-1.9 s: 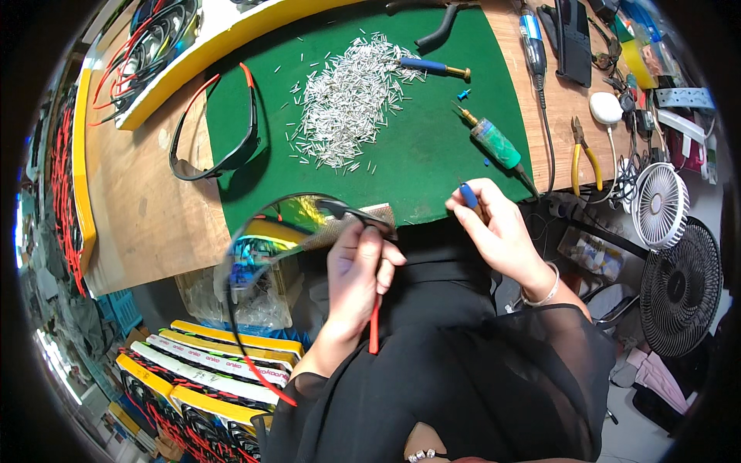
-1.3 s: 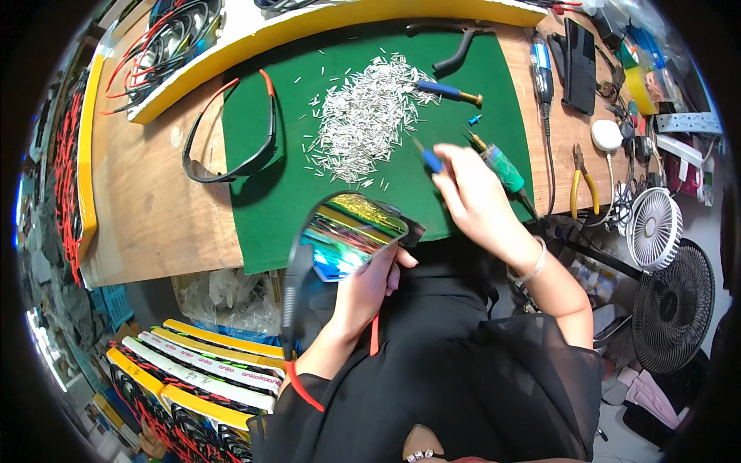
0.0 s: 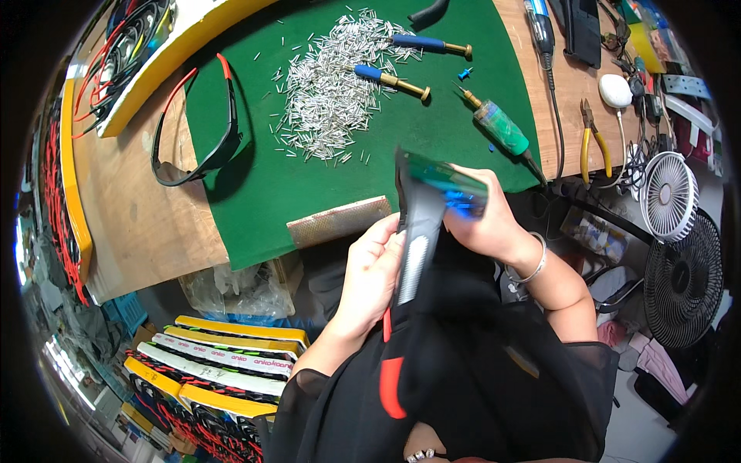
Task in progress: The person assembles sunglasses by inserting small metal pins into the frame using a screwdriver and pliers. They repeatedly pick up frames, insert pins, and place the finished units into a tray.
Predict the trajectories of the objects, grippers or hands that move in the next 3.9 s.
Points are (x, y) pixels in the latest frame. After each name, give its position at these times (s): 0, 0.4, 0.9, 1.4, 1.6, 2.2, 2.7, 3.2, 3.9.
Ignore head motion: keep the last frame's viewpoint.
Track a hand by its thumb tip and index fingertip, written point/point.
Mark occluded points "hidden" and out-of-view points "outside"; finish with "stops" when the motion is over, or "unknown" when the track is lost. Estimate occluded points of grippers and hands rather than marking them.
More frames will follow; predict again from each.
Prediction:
black sunglasses with red tips: (431, 199) (394, 201) (382, 234) (284, 237) (290, 246) (290, 229) (315, 233) (290, 215) (280, 194)
green corded mini drill: (500, 126) (500, 126) (500, 126) (496, 118) (470, 149) (434, 152) (420, 142) (448, 147) (443, 147)
left hand: (409, 227)/(422, 219) (407, 234)/(419, 218) (399, 226)/(420, 259) (344, 220)/(362, 236) (349, 227)/(369, 244) (349, 219)/(380, 226) (357, 206)/(379, 221) (352, 205)/(372, 224) (356, 208)/(382, 220)
right hand: (431, 195)/(420, 186) (423, 192)/(425, 191) (418, 234)/(408, 208) (489, 123)/(495, 99) (458, 160)/(457, 131) (431, 162)/(419, 122) (412, 166)/(388, 131) (434, 169)/(413, 136) (432, 162)/(403, 128)

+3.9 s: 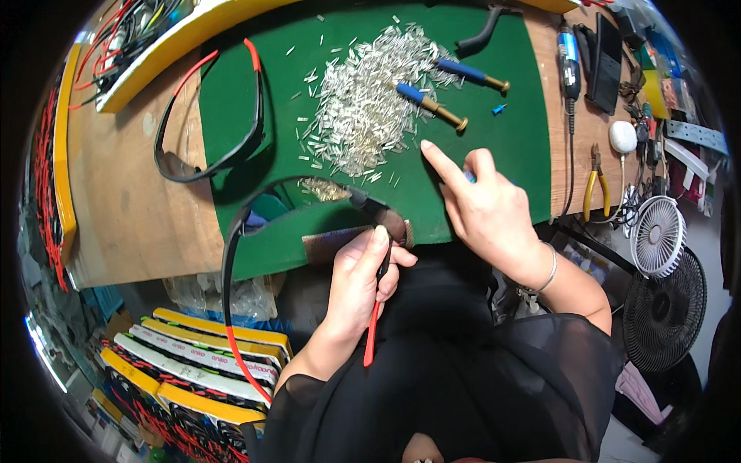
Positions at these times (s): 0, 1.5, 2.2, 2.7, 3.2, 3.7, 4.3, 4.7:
black sunglasses with red tips: (295, 203) (340, 205) (338, 203) (350, 199) (290, 178) (395, 218) (365, 253) (345, 283)
green corded mini drill: (471, 179) (442, 250) (432, 249) (427, 248) (490, 199) (534, 168) stops
left hand: (375, 228)/(397, 241) (388, 221)/(411, 234) (387, 222)/(409, 236) (387, 222)/(404, 239) (366, 208)/(389, 224) (418, 257)/(426, 247) (325, 213)/(308, 170) (336, 219)/(340, 203)
right hand: (454, 189)/(433, 153) (447, 253)/(438, 236) (432, 250)/(446, 243) (436, 247)/(436, 240) (497, 203)/(492, 175) (433, 242)/(421, 202) (377, 281)/(382, 276) (312, 228)/(298, 205)

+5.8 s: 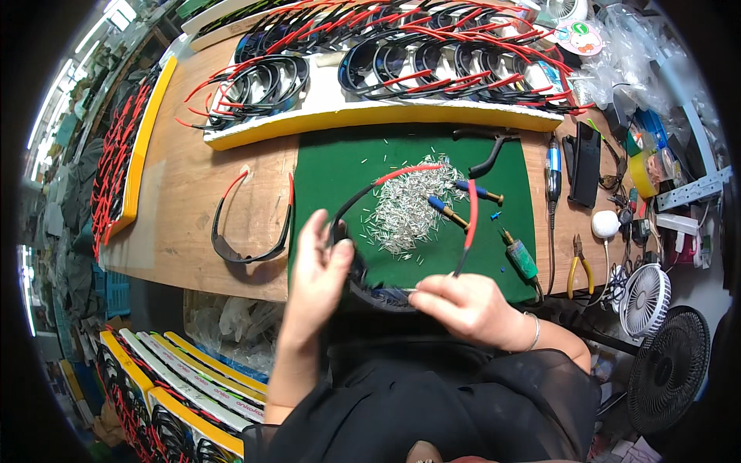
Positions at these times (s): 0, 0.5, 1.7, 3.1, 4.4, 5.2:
black sunglasses with red tips: (384, 295) (424, 343) (394, 355) (405, 360) stops
blue and brass screwdriver: (448, 212) (448, 212) (460, 208) hidden (454, 309) (463, 314)
left hand: (327, 237)/(313, 209) (428, 286)/(435, 268) (433, 312)/(444, 318) (431, 314)/(450, 326) (430, 308)/(449, 321) (434, 308)/(451, 326)
right hand: (436, 305)/(424, 298) (447, 302)/(444, 282) (462, 223)/(466, 209) (451, 327)/(464, 316) (457, 305)/(467, 319) (461, 320)/(467, 308)

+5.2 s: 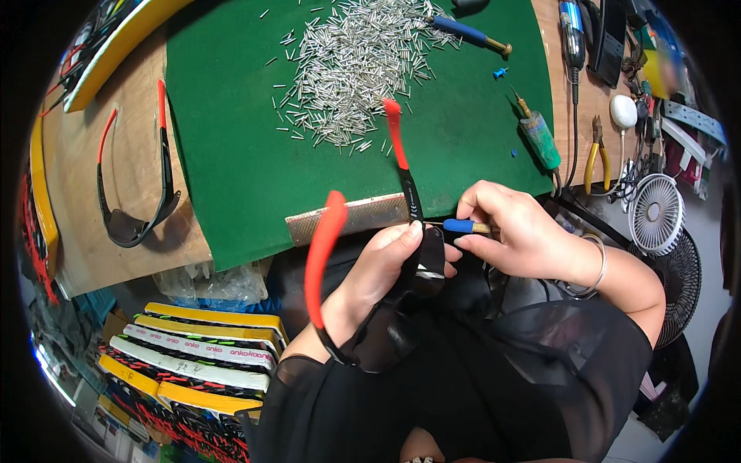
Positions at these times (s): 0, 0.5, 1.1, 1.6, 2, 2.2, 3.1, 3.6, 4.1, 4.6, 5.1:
black sunglasses with red tips: (399, 303) (386, 298) (394, 298) (396, 300) stops
blue and brass screwdriver: (467, 227) (449, 220) (455, 222) (454, 222) (465, 223) (457, 222) (456, 225) (467, 226) stops

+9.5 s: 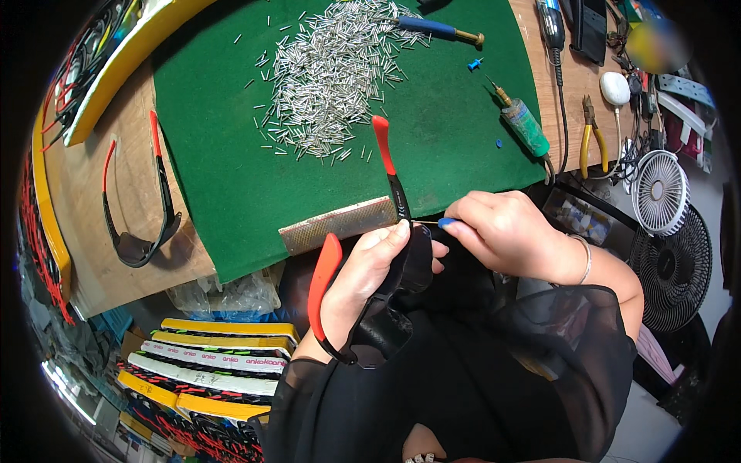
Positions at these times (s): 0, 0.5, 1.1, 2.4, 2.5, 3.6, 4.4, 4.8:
black sunglasses with red tips: (397, 302) (396, 302) (408, 318) (370, 377) (371, 377) (374, 345) (420, 326) (421, 290)
blue and brass screwdriver: (449, 223) (447, 222) (431, 109) (449, 121) stops
yellow-handled pliers: (592, 132) (592, 132) (592, 132) (477, 298) (477, 298) (537, 239) (596, 141) (596, 141)
left hand: (405, 216)/(431, 236) (405, 216)/(431, 235) (415, 238)/(431, 232) (428, 309)/(434, 307) (428, 308)/(434, 307) (405, 263)/(415, 275) (429, 256)/(426, 234) (398, 221)/(443, 222)
right hand: (456, 233)/(459, 218) (457, 234)/(459, 219) (456, 137)/(446, 105) (491, 286)/(476, 271) (491, 286)/(476, 271) (550, 250)/(541, 223) (479, 229)/(467, 185) (427, 193)/(425, 186)

